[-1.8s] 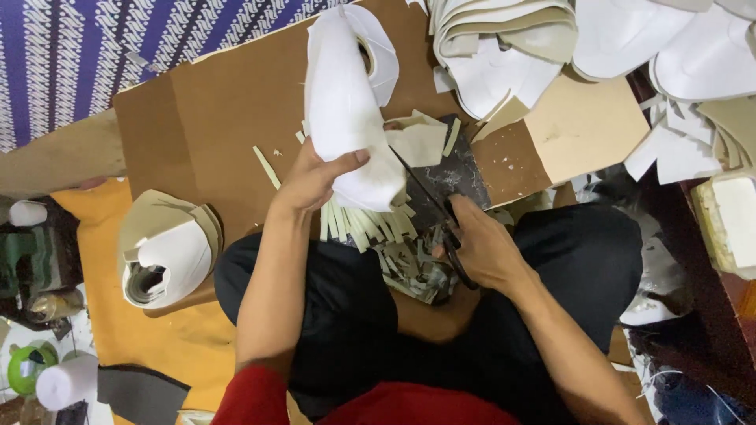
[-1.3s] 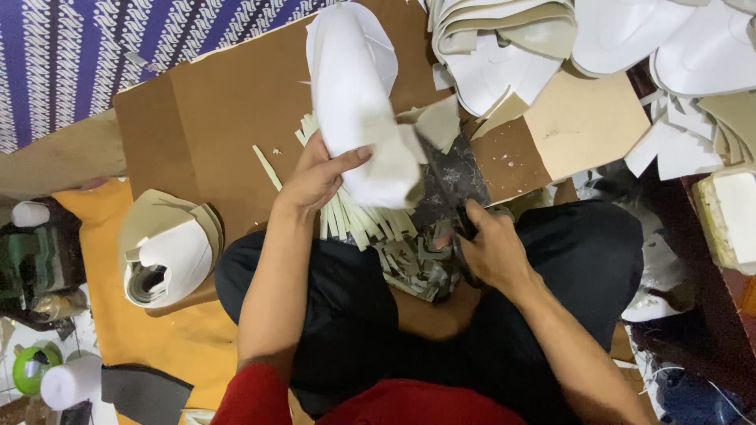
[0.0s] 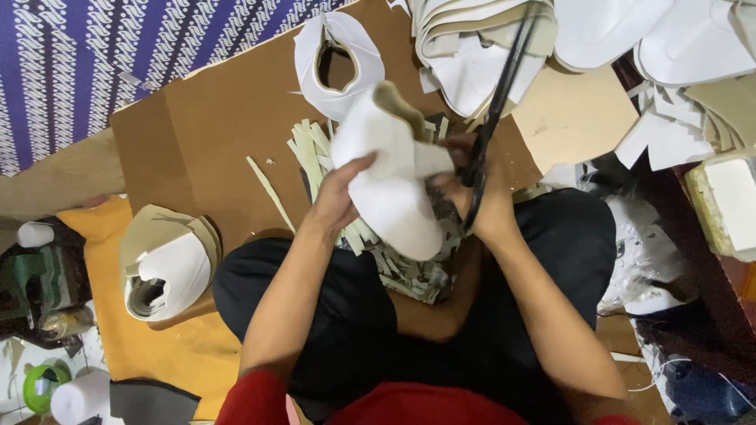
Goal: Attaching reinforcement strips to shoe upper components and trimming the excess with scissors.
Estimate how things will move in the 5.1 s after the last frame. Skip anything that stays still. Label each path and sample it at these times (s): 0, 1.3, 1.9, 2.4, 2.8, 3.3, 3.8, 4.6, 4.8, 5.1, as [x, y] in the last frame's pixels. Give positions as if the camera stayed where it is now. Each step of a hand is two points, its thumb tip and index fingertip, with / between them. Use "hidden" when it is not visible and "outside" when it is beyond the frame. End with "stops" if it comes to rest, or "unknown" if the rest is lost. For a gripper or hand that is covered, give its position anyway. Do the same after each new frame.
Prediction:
black scissors: [486, 136] [446, 189] [462, 182] [430, 161] [429, 170] [427, 182] [427, 182] [424, 170] [431, 167] [441, 164]
white shoe upper with beige lining: [390, 171] [383, 153] [368, 156] [356, 264] [351, 116] [338, 64] [329, 51] [334, 57] stops
left hand: [374, 153]/[388, 144] [365, 143]/[360, 122] [349, 136]/[343, 115] [389, 242]/[387, 236] [239, 108]/[302, 78] [306, 57]/[292, 70] [289, 52]/[279, 61] [293, 141]/[297, 129] [371, 150]/[379, 144] [363, 147]/[372, 146]
right hand: [434, 155]/[446, 137] [438, 219]/[444, 224] [443, 167]/[454, 201] [423, 171]/[416, 147] [401, 71]/[356, 88] [373, 56]/[384, 62] [313, 82]/[305, 38] [413, 151]/[415, 140] [449, 167]/[457, 155] [551, 54]/[552, 48]

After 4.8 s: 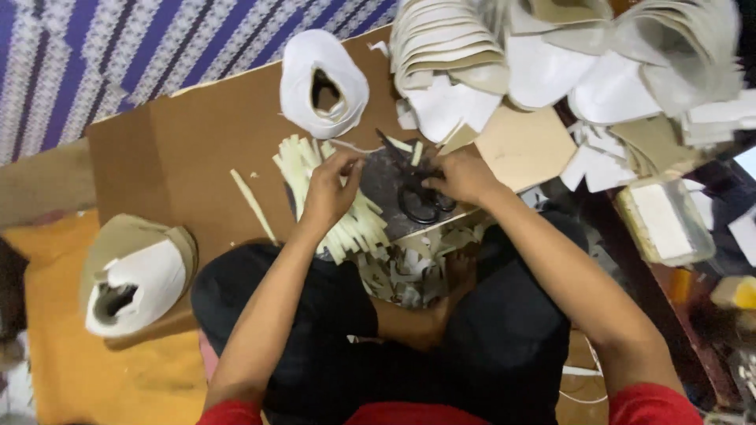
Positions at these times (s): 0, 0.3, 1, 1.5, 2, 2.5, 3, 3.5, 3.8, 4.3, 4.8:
white shoe upper with beige lining: hidden hidden hidden hidden hidden hidden hidden hidden [464, 76] [462, 75] [457, 60]
pale yellow reinforcement strip: hidden hidden [354, 195] [403, 139] [386, 201] [458, 165] [485, 77] [478, 79] [483, 86] [485, 84] [459, 76]
left hand: [361, 162]/[369, 158] [354, 160]/[362, 159] [343, 183]/[354, 175] [370, 184]/[365, 176] [380, 168]/[372, 189] [385, 168]/[424, 197] [396, 187]/[403, 186] [402, 112]/[411, 106] [457, 74]/[460, 68] [436, 61]/[445, 58] [436, 25]/[433, 33]
right hand: [427, 185]/[434, 175] [510, 92]/[510, 88] [353, 207]/[365, 196] [410, 151]/[401, 145] [377, 231]/[365, 187] [471, 119]/[461, 86] [497, 71]/[485, 56] [477, 71]/[471, 61] [499, 79]/[487, 75] [496, 82]/[485, 74] [465, 67]/[461, 60]

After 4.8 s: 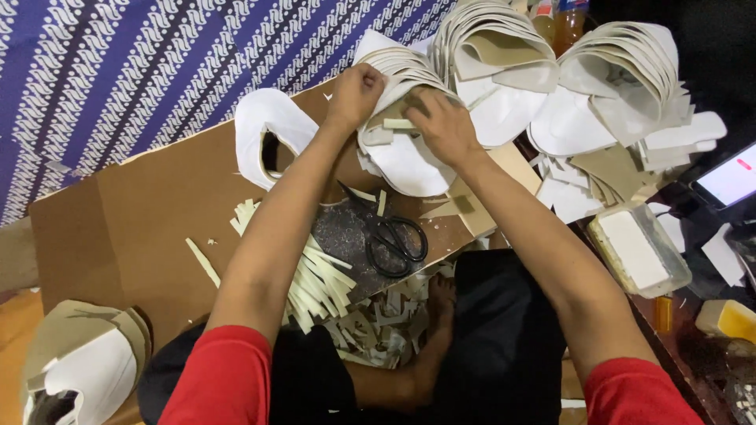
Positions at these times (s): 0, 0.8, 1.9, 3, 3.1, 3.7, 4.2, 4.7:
white shoe upper with beige lining: [408, 109] [415, 118] [352, 314] [315, 248] [316, 248] [332, 272] [334, 274] [344, 274]
pale yellow reinforcement strip: [411, 124] [425, 139] [405, 242] [395, 270] [388, 271] [385, 280] stops
left hand: [383, 76]/[382, 83] [398, 105]/[397, 94] [376, 254]/[371, 242] [344, 262]/[357, 252] [343, 262]/[356, 256] [350, 280]/[362, 266] [366, 293]/[365, 266] [357, 281]/[358, 270]
right hand: [417, 114]/[410, 109] [429, 118]/[424, 124] [379, 265]/[363, 232] [371, 278]/[367, 265] [370, 277]/[369, 269] [375, 283]/[379, 282] [373, 280]/[380, 276] [373, 303]/[391, 288]

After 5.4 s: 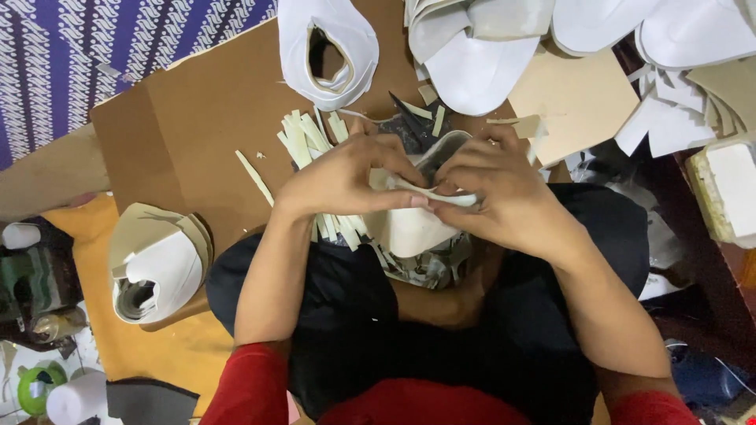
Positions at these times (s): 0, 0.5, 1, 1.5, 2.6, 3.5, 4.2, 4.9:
white shoe upper with beige lining: [413, 201] [402, 203] [401, 200] [400, 194] [405, 197] [416, 193] [423, 193] [430, 204]
pale yellow reinforcement strip: [446, 197] [449, 195] [452, 196] [444, 189] [450, 194] [444, 189] [441, 198] [457, 213]
left hand: [421, 207]/[425, 193] [423, 201]/[429, 193] [428, 203]/[430, 202] [422, 188]/[419, 187] [424, 202]/[427, 197] [435, 191]/[435, 182] [432, 201]/[435, 196] [431, 218]/[427, 218]
right hand: [428, 209]/[439, 202] [432, 211]/[439, 196] [435, 218]/[448, 200] [429, 206]/[434, 193] [437, 210]/[450, 194] [440, 207]/[451, 202] [436, 217]/[451, 211] [441, 237]/[453, 221]

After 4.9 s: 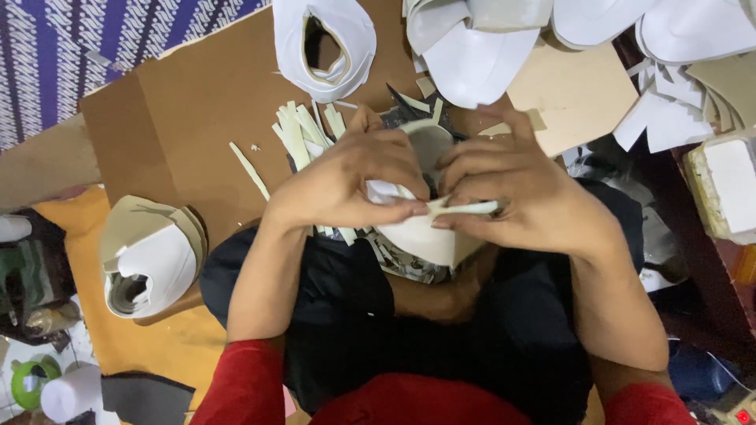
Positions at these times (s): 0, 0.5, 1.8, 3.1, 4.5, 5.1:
black scissors: [404, 105] [404, 105] hidden hidden [460, 146] [435, 159]
white shoe upper with beige lining: [428, 198] [434, 194] [426, 160] [428, 133] [368, 103] [378, 113]
pale yellow reinforcement strip: [455, 208] [452, 197] [451, 165] [453, 132] [365, 79] [368, 91]
left hand: [428, 213]/[424, 213] [435, 207]/[429, 196] [425, 159]/[428, 161] [428, 131]/[419, 129] [338, 83]/[344, 84] [362, 100]/[365, 100]
right hand: [438, 232]/[451, 216] [441, 213]/[451, 211] [438, 182]/[439, 166] [441, 140]/[449, 133] [455, 187]/[474, 140] [428, 203]/[466, 168]

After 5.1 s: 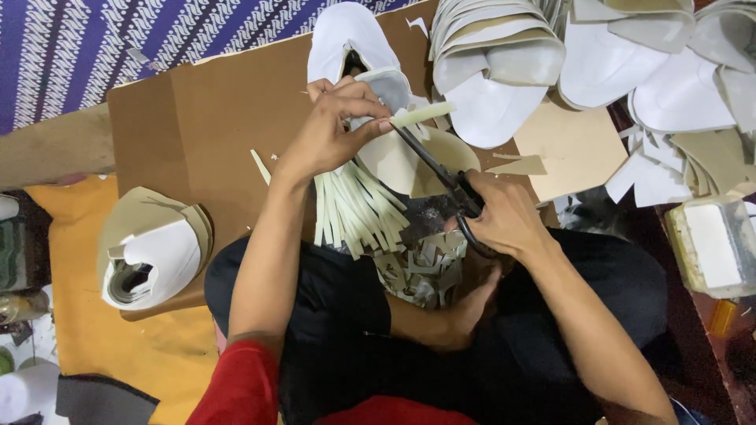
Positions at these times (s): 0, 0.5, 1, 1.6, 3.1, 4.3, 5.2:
black scissors: [451, 187] [496, 169] [497, 211] stops
white shoe upper with beige lining: [408, 139] [397, 143] [414, 170] [475, 181] [443, 160] [396, 74] [483, 156]
left hand: [395, 126]/[397, 127] [371, 128]/[367, 122] [409, 169]/[406, 141] [430, 200]/[447, 113] [383, 110]/[400, 104] [338, 79]/[369, 54] [429, 109]/[446, 129]
right hand: [439, 227]/[474, 200] [486, 194]/[504, 195] [505, 133]/[504, 134] [521, 127]/[514, 129] [571, 91]/[509, 87] [473, 112]/[439, 139] [546, 102]/[539, 101]

